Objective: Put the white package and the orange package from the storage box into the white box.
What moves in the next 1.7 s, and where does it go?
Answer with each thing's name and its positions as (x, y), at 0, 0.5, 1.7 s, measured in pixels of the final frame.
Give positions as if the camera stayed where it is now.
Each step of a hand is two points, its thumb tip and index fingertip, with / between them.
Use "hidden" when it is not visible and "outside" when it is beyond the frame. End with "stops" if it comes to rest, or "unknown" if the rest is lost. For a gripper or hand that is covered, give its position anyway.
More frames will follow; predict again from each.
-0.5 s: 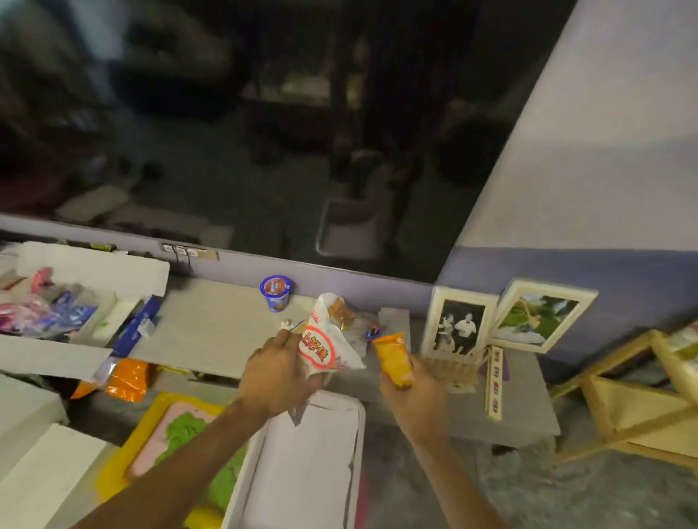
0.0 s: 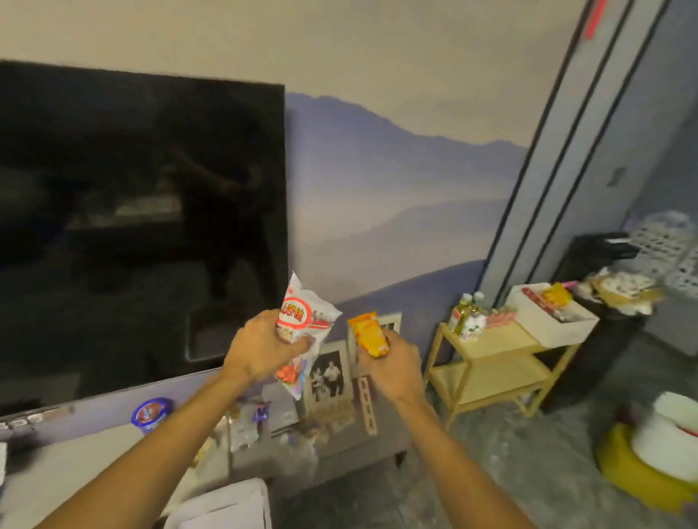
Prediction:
white snack bag with red logo: (300, 330) (533, 319) (584, 277)
small orange snack packet: (370, 334) (616, 337) (627, 286)
left hand: (313, 339)/(294, 331) (549, 321)/(532, 311) (595, 279)/(579, 275)
right hand: (363, 346)/(370, 349) (611, 347)/(619, 340) (626, 286)/(628, 290)

